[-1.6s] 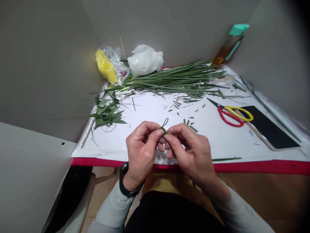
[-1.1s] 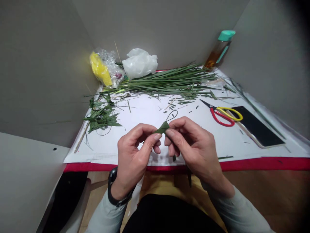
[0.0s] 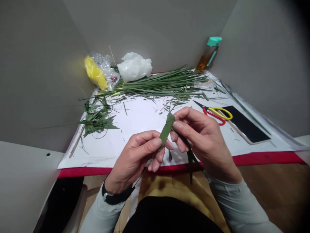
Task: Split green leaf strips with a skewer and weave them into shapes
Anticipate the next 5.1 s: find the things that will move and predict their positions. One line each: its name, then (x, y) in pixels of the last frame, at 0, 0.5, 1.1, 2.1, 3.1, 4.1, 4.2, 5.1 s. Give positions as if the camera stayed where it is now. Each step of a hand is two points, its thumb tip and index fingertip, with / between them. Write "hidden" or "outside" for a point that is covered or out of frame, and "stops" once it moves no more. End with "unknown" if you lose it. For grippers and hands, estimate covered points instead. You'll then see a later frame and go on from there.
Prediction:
folded green leaf strip with thin rib: (170, 122) (172, 123) (173, 113) (154, 116) (155, 126) (157, 119) (158, 114) (168, 104)
left hand: (164, 137)/(171, 147) (166, 144)/(168, 151) (154, 134)/(161, 141) (158, 117)/(156, 121) (155, 124)/(155, 132) (155, 110)/(150, 116) (153, 102)/(148, 109) (161, 95)/(157, 99)
right hand: (171, 122)/(173, 126) (172, 125)/(174, 128) (172, 113)/(177, 117) (157, 124)/(160, 129) (159, 131)/(159, 138) (160, 120)/(161, 126) (164, 116)/(167, 124) (175, 107)/(180, 114)

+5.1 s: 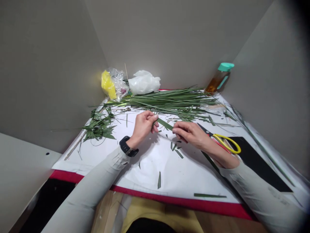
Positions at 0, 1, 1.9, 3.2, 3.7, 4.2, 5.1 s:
folded green leaf strip with thin rib: (166, 125) (164, 129) (168, 123) (170, 129) (171, 130) (172, 132) (187, 141)
left hand: (160, 115)/(156, 118) (159, 121)/(158, 124) (160, 117)/(160, 120) (156, 122)/(153, 125) unknown
right hand: (172, 129)/(177, 137) (173, 134)/(175, 140) (176, 129)/(179, 138) (177, 134)/(179, 135) (179, 133)/(179, 137) (177, 134)/(177, 137) (167, 114)/(168, 110)

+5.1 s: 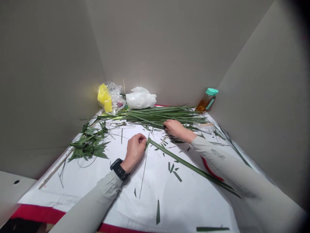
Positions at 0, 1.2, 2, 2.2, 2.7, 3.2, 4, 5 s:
folded green leaf strip with thin rib: (186, 164) (179, 160) stops
long green leaf blade: hidden (159, 104) (157, 111) (155, 113) (163, 107) (164, 108) (159, 105) (167, 111)
narrow green leaf blade: hidden hidden (161, 89) (176, 98) hidden hidden hidden hidden
left hand: (145, 140)/(147, 142) (155, 105)/(152, 106) (152, 105)/(151, 101) (145, 102)/(144, 99) (165, 107)/(160, 102) (164, 107)/(159, 104) (132, 84)/(128, 98) (171, 107)/(166, 103)
right hand: (163, 130)/(164, 126) (166, 104)/(167, 111) (169, 101)/(167, 107) (184, 105)/(182, 103) (165, 109)/(162, 114) (166, 110)/(165, 110) (172, 109)/(175, 122) (167, 115)/(169, 120)

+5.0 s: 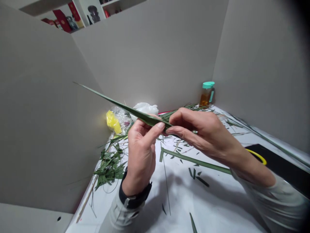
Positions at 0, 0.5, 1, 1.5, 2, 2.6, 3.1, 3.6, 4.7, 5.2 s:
long green leaf blade: (165, 124) (173, 129) (172, 130) (172, 127) (170, 122) (168, 123) (177, 130) (192, 169) outside outside
left hand: (166, 121)/(162, 119) (174, 122)/(166, 124) (163, 117)/(166, 127) (161, 116)/(158, 124) (169, 122)/(165, 119) (163, 121)/(157, 116) (170, 124)/(172, 126) (189, 164)/(191, 164) outside outside
right hand: (166, 127)/(170, 130) (174, 119)/(172, 125) (172, 122)/(176, 131) (175, 120)/(178, 128) (175, 124)/(170, 128) (177, 128)/(168, 131) (179, 131)/(179, 130) (196, 169)/(204, 171) outside outside

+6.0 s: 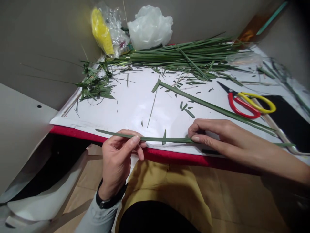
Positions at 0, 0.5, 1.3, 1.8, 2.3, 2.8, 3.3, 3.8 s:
long green leaf blade: (188, 140) (179, 139) (160, 138) (184, 133) (198, 133) (189, 130) (188, 128) (185, 123)
left hand: (141, 136)/(142, 137) (143, 135)/(144, 138) (148, 135)/(146, 138) (140, 129)/(135, 130) (151, 142)/(159, 131) (168, 141)/(176, 130) (169, 141)/(175, 130) (170, 139)/(179, 127)
right hand: (193, 138)/(191, 141) (182, 138)/(183, 141) (164, 135)/(162, 141) (185, 129)/(185, 134) (186, 128)/(186, 135) (187, 128)/(187, 136) (192, 131)/(190, 134) (207, 92)/(206, 98)

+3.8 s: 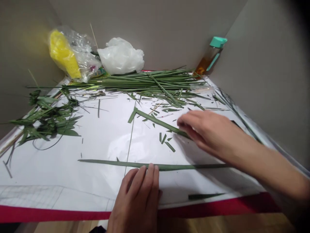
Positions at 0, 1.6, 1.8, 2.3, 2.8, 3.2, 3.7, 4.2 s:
thin wooden skewer: hidden (183, 87) (174, 136) (174, 145) (184, 147) (183, 149) (177, 153) (179, 157)
right hand: (182, 127)/(182, 132) (173, 98)/(179, 96) (167, 137)/(174, 133) (160, 159)/(164, 156) (171, 147)/(169, 154) (165, 154)/(167, 159) (164, 159)/(165, 166) (166, 159)/(164, 166)

